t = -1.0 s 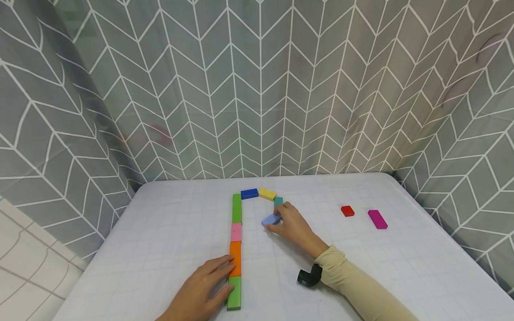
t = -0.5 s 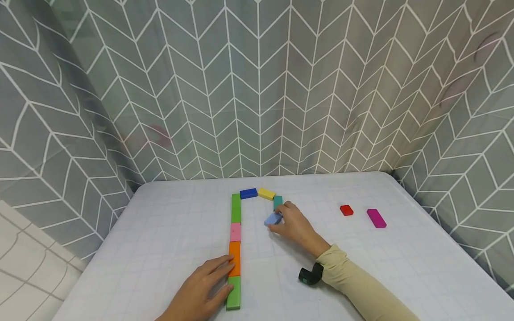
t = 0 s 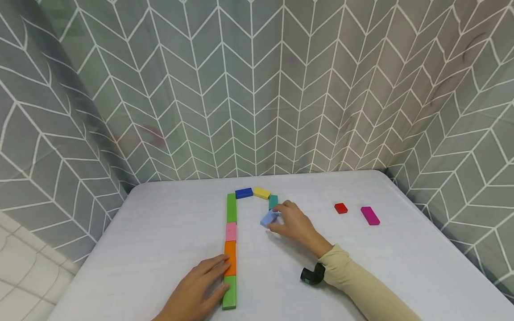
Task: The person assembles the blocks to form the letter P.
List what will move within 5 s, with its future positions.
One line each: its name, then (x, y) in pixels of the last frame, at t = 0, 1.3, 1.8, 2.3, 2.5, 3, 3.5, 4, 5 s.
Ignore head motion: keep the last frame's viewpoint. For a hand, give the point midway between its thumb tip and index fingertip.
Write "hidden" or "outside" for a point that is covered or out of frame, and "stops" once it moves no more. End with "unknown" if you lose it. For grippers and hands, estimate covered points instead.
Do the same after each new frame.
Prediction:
magenta block: (370, 216) (370, 216) (369, 216) (330, 218) (292, 224) (260, 236) (259, 236) (257, 232) (258, 232)
right hand: (269, 221) (275, 220) (362, 215) (328, 221) (290, 228) (255, 239) (258, 242) (255, 238) (326, 205)

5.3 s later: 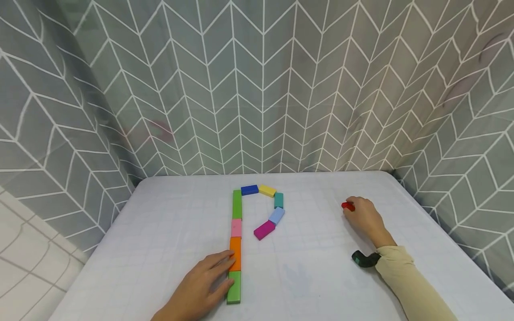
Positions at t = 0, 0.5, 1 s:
small red block: (349, 206) (291, 217) (249, 232)
right hand: (347, 207) (289, 219) (245, 237)

